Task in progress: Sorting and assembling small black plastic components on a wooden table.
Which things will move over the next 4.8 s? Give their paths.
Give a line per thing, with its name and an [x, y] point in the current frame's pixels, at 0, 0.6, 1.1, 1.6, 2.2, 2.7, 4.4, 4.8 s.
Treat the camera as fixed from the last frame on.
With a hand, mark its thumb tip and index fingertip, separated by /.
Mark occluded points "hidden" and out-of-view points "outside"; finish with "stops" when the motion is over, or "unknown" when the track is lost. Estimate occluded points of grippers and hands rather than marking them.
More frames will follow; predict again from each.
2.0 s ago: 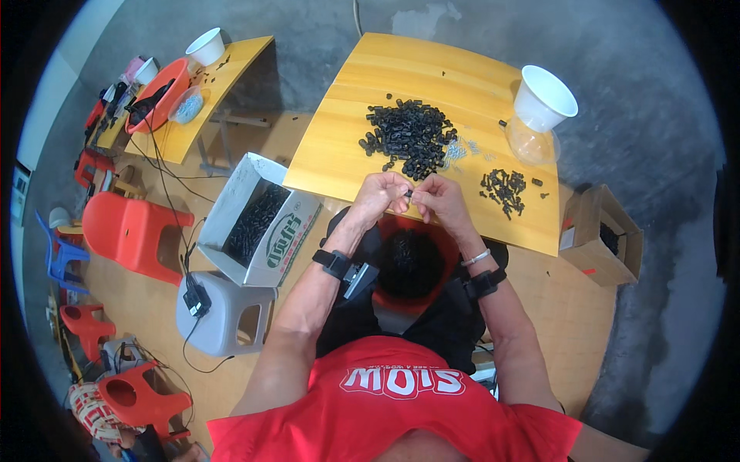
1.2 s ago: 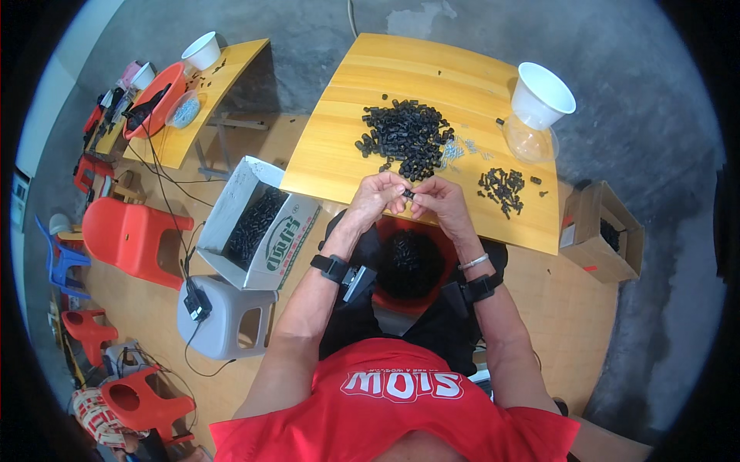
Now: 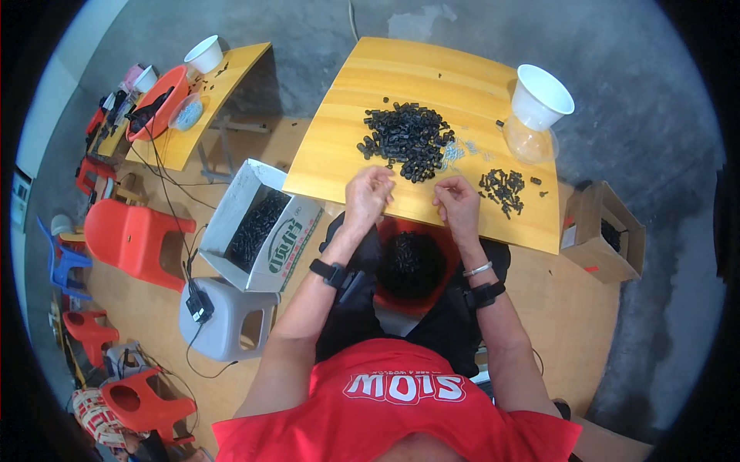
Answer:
small black plastic component: hidden hidden hidden hidden [377, 161] [414, 188] stops
left hand: [393, 185]/[393, 180] [380, 172]/[379, 168] [391, 181]/[390, 174] [381, 158]/[377, 149] [381, 167]/[377, 156] [414, 196]/[413, 187] stops
right hand: [436, 187]/[438, 187] [430, 178]/[434, 172] [435, 178]/[438, 173] [432, 179]/[435, 174] [432, 180]/[436, 174] [432, 179]/[430, 173] [428, 185]/[429, 183] [422, 192]/[420, 187]

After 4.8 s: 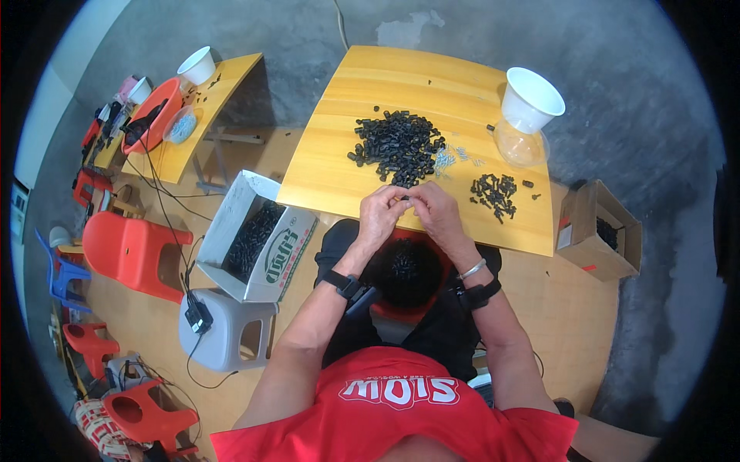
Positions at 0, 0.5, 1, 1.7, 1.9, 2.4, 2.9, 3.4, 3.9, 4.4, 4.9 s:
left hand: [408, 205]/[407, 195] [404, 196]/[404, 188] [406, 200]/[407, 192] [402, 198]/[409, 192] [402, 198]/[408, 192] [400, 199]/[404, 193] [400, 200]/[403, 195] [415, 224]/[416, 217] [366, 180]/[364, 170] [353, 168]/[354, 157] [355, 171]/[356, 166]
right hand: [415, 200]/[413, 195] [432, 188]/[434, 180] [419, 191]/[418, 185] [420, 193]/[418, 191] [417, 193]/[416, 191] [414, 195]/[413, 195] [408, 197]/[411, 198] [444, 186]/[445, 188] [449, 177]/[450, 176] stops

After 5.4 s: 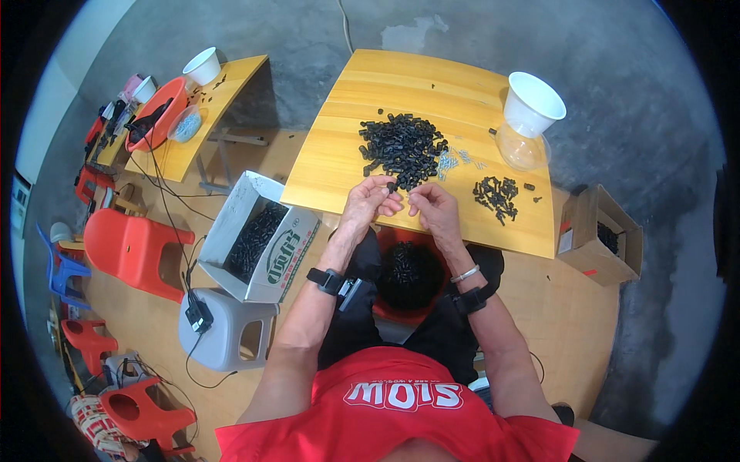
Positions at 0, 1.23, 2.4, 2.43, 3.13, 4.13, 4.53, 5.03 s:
small black plastic component: [392, 187] [393, 195] [378, 182] [379, 182] [407, 196] [406, 203] hidden hidden
left hand: [386, 188]/[393, 180] [388, 194]/[393, 192] [372, 184]/[377, 175] [373, 184]/[378, 176] [401, 193]/[409, 190] [403, 200]/[409, 198] [419, 243]/[421, 238] [370, 173]/[364, 162]
right hand: [415, 196]/[413, 194] [400, 194]/[401, 193] [412, 191]/[414, 186] [412, 191]/[414, 187] [417, 195]/[415, 192] [414, 204]/[419, 202] [440, 184]/[442, 187] unknown

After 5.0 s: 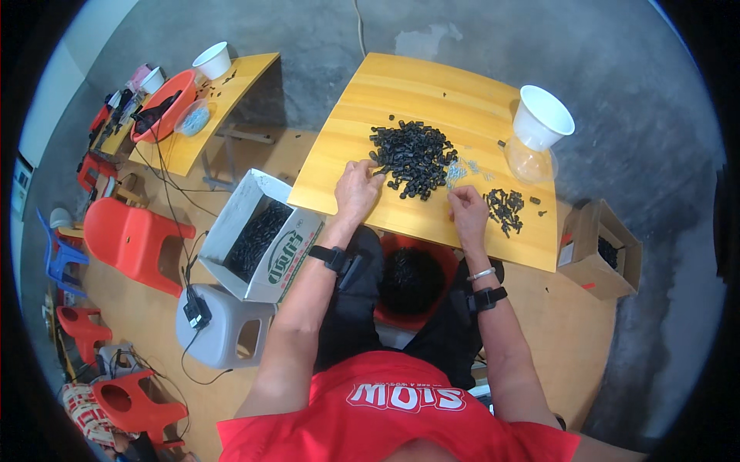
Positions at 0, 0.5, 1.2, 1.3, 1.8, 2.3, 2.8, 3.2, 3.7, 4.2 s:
small black plastic component: hidden [382, 168] [417, 206] [417, 205] [416, 204] [417, 210] [413, 206] [413, 207] [416, 206] [404, 193]
left hand: [378, 179]/[373, 167] [382, 174]/[377, 168] [419, 210]/[416, 204] [418, 211]/[415, 204] [418, 213]/[419, 203] [419, 215]/[421, 208] [418, 213]/[417, 203] [417, 213]/[415, 208] [419, 211]/[416, 206] [410, 198]/[408, 192]

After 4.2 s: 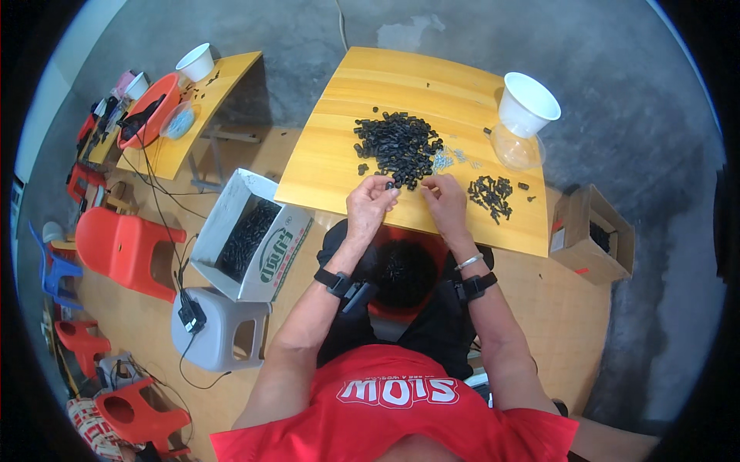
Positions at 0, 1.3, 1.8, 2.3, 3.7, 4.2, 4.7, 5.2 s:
small black plastic component: [390, 185] [393, 190] [396, 193] [399, 194] [395, 195] [409, 217] hidden hidden
left hand: [396, 190]/[394, 183] [397, 196]/[396, 188] [401, 202]/[399, 192] [400, 201]/[401, 193] [394, 199]/[397, 195] [406, 222]/[409, 214] [388, 193]/[384, 181] [400, 194]/[397, 177]
right hand: [429, 189]/[431, 183] [415, 196]/[418, 193] [414, 187]/[413, 188] [410, 189]/[409, 193] [398, 193]/[402, 196] [425, 193]/[429, 196] [446, 184]/[448, 182] [440, 178]/[443, 177]

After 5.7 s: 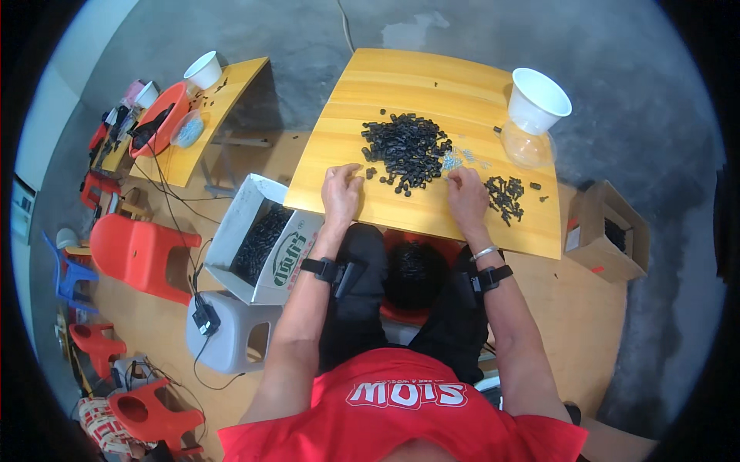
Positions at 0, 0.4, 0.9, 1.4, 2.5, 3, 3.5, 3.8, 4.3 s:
small black plastic component: hidden hidden hidden [408, 193] [432, 176] [433, 176] [427, 180] [422, 188] hidden
left hand: [360, 179]/[357, 166] [382, 173]/[384, 163] [388, 163]/[386, 157] [409, 197]/[411, 190] [428, 178]/[425, 175] [428, 181]/[425, 178] [423, 185]/[421, 183] [419, 195]/[418, 192] [416, 201]/[415, 197]
right hand: [450, 179]/[452, 178] [451, 180]/[454, 179] [452, 178]/[455, 177] [453, 177]/[454, 169] [447, 179]/[451, 170] [443, 180]/[446, 175] [455, 177]/[459, 173] [455, 179]/[457, 177] [468, 173]/[468, 171]

